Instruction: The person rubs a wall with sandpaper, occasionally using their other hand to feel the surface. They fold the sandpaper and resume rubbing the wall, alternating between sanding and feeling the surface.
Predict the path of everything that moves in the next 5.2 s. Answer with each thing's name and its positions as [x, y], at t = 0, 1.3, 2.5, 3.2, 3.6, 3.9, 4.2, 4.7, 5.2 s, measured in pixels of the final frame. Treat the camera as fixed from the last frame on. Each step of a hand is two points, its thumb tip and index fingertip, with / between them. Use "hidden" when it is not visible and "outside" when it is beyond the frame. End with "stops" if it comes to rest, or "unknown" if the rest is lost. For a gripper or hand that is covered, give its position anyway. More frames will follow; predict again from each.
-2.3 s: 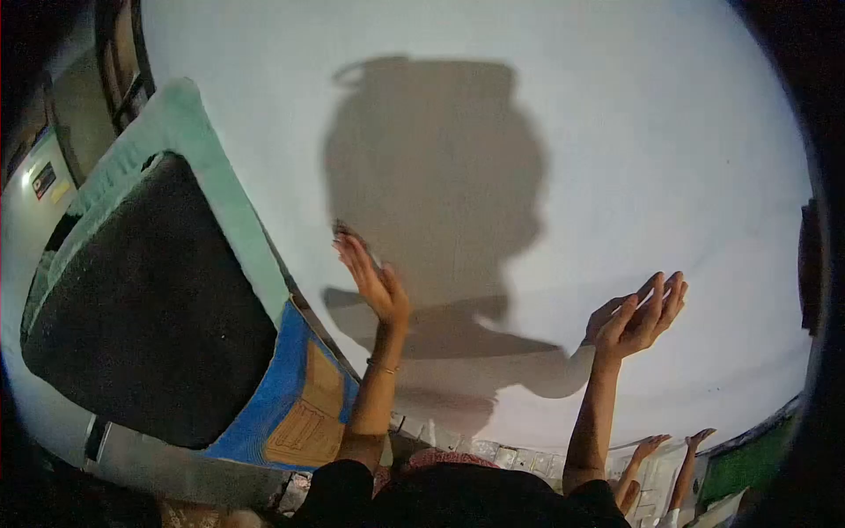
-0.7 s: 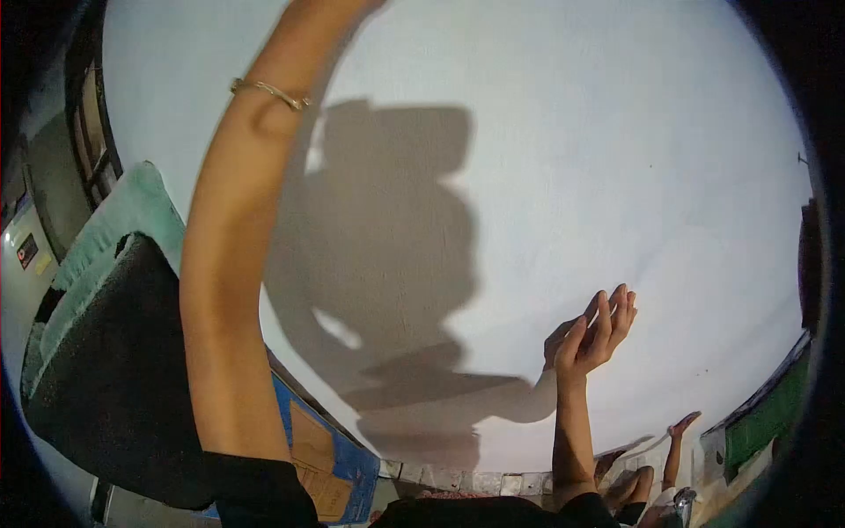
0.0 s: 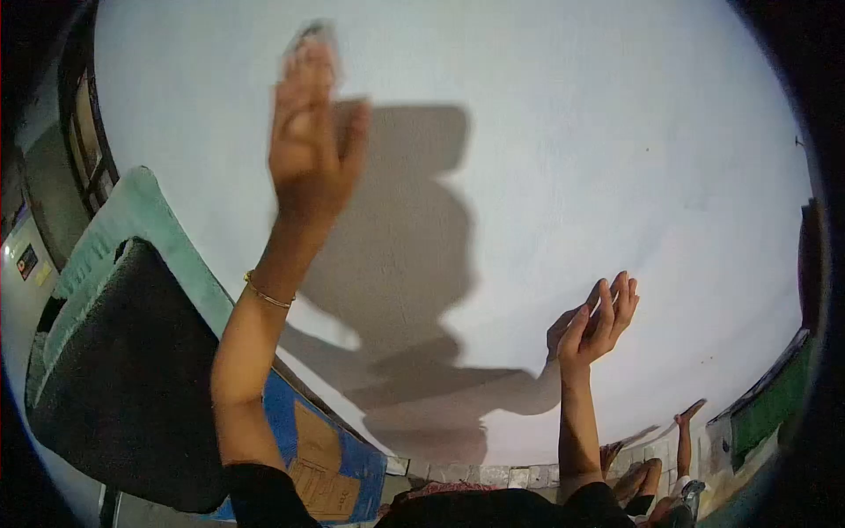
folded piece of sandpaper: [314, 42] [395, 280] [588, 312] [587, 343] [565, 366] [577, 368] [616, 367] [616, 357] [611, 350]
left hand: [370, 113]/[329, 52] [436, 308]/[396, 281] [616, 347]/[605, 317] [618, 358]/[588, 348] [597, 376]/[556, 372] [607, 376]/[577, 369] [634, 381]/[610, 373] [633, 372]/[615, 361] [631, 373]/[621, 352]
right hand: [590, 307]/[604, 280] [558, 342]/[571, 320] [669, 342]/[683, 317] [676, 345]/[687, 321] [675, 343]/[684, 320] [708, 357]/[714, 329] [708, 360]/[706, 337] [711, 363]/[699, 376] [697, 371]/[689, 383]

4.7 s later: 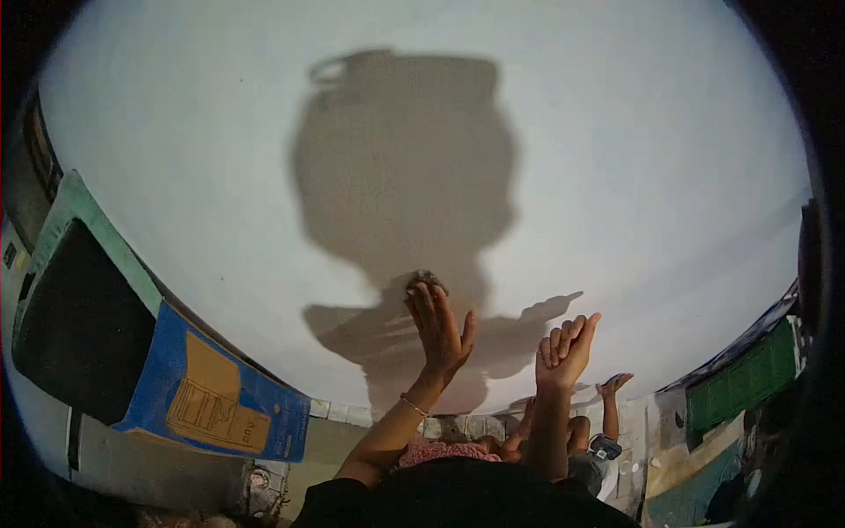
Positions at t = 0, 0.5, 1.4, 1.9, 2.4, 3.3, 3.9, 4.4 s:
folded piece of sandpaper: [425, 285] [413, 274] [414, 248] [576, 93] [517, 163] [412, 206] [520, 210] [482, 245]
left hand: [462, 310]/[417, 288] [456, 310]/[421, 277] [392, 260]/[394, 249] [349, 316]/[368, 303] [333, 319]/[365, 294] [296, 362]/[302, 371] [312, 457]/[313, 458] [328, 462]/[329, 463]
right hand: [601, 318]/[574, 332] [585, 326]/[566, 341] [434, 269]/[430, 258] [583, 143]/[575, 105] [519, 212]/[492, 181] [406, 259]/[390, 219] [466, 237]/[508, 203] [439, 281]/[464, 241]

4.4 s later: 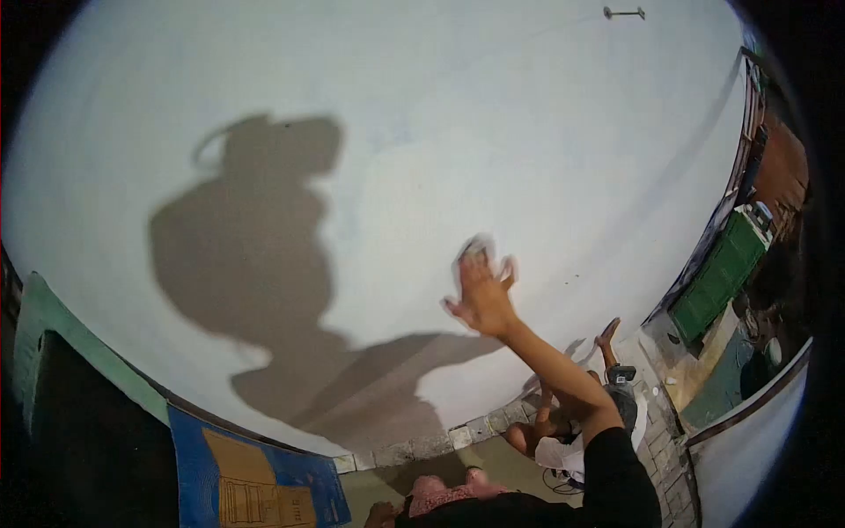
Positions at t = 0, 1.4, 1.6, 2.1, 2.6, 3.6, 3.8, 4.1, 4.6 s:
folded piece of sandpaper: [475, 255] [417, 213] [521, 134] [461, 189] [485, 190] [476, 266] [479, 286] [474, 307] [483, 331]
left hand: [390, 505]/[391, 505] [405, 506]/[397, 506] [397, 493]/[397, 496] [409, 224]/[385, 185] [411, 224]/[387, 186] [411, 297]/[400, 269] [415, 325]/[400, 303] [424, 349]/[406, 333] [431, 369]/[423, 356]
right hand: [451, 296]/[459, 257] [459, 260]/[423, 237] [506, 182]/[507, 144] [466, 239]/[455, 202] [469, 246]/[471, 204] [463, 298]/[466, 268] [458, 315]/[468, 287] [456, 341]/[454, 318] [461, 357]/[463, 342]

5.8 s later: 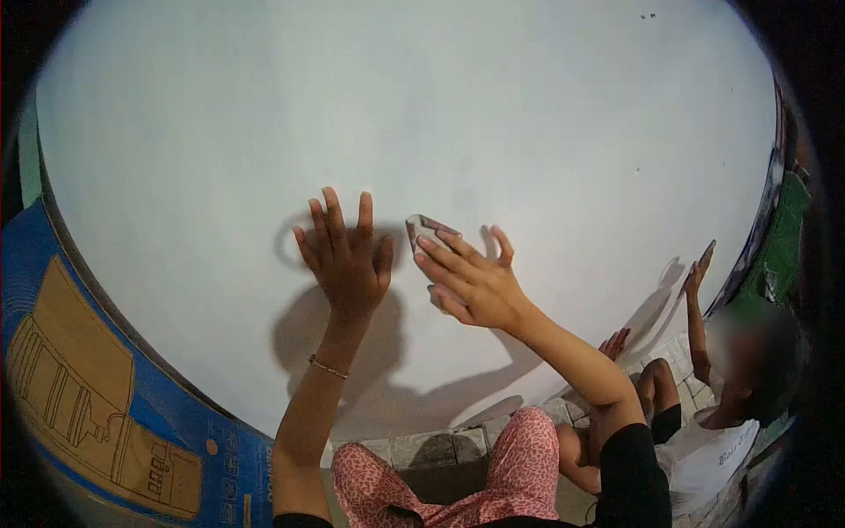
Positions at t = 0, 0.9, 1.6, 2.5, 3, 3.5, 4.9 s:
folded piece of sandpaper: [429, 236] [543, 210] [492, 237] [507, 239] [497, 242] [551, 175] [519, 276]
left hand: [386, 234]/[367, 195] [381, 278]/[358, 239] [372, 286]/[342, 249] [402, 276]/[366, 239] [416, 252]/[369, 214] [411, 261]/[385, 225] [401, 349]/[371, 318]
right hand: [440, 291]/[423, 257] [514, 258]/[520, 223] [483, 291]/[475, 257] [485, 294]/[485, 260] [493, 286]/[488, 260] [528, 215]/[527, 191] [508, 317]/[506, 291]

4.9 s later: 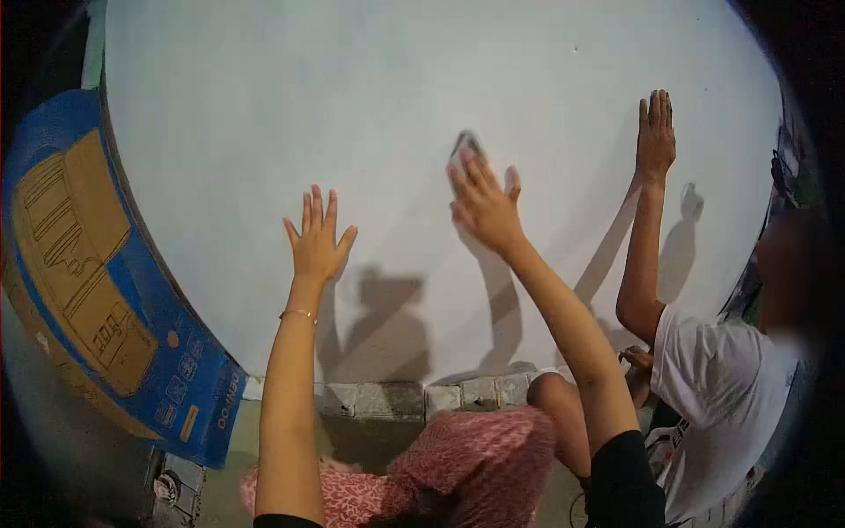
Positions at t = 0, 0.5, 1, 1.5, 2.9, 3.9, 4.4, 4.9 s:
folded piece of sandpaper: [466, 153] [411, 188] [421, 147] [483, 119] [421, 157] [471, 114] [433, 113] [376, 192]
left hand: [355, 227]/[331, 191] [362, 208]/[334, 173] [354, 194]/[331, 163] [353, 198]/[334, 166] [353, 241]/[330, 215] [353, 260]/[331, 233] [355, 267]/[331, 242] [355, 266]/[331, 241]
right hand: [461, 201]/[454, 167] [417, 234]/[405, 202] [418, 190]/[413, 156] [458, 153]/[471, 122] [408, 201]/[405, 168] [450, 154]/[456, 121] [414, 164]/[411, 132] [386, 234]/[375, 201]

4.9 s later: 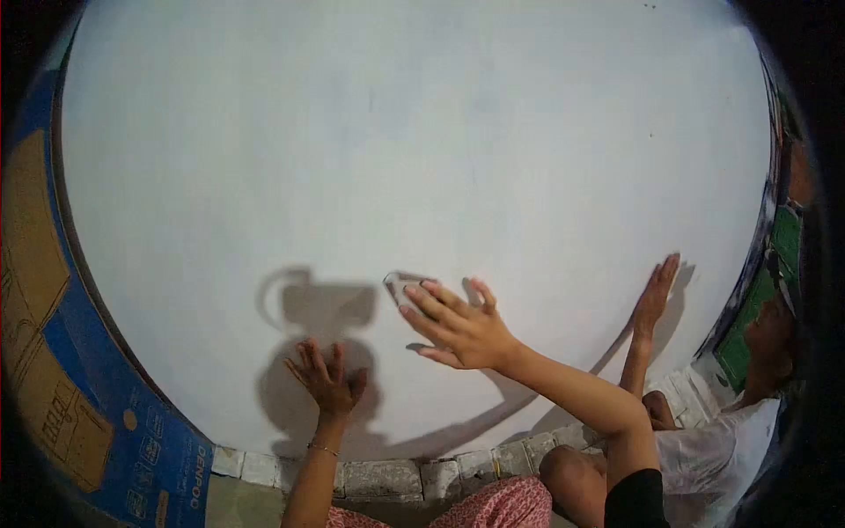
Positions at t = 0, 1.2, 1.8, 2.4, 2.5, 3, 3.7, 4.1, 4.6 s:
folded piece of sandpaper: [409, 292] [511, 189] [515, 163] [471, 168] [471, 169] [500, 174] [492, 187] [588, 152] [510, 216]
right hand: [421, 348]/[408, 306] [493, 253]/[494, 210] [476, 254]/[494, 190] [442, 253]/[457, 188] [450, 247]/[462, 186] [461, 257]/[471, 201] [478, 248]/[487, 199] [535, 198]/[562, 152] [490, 279]/[494, 233]

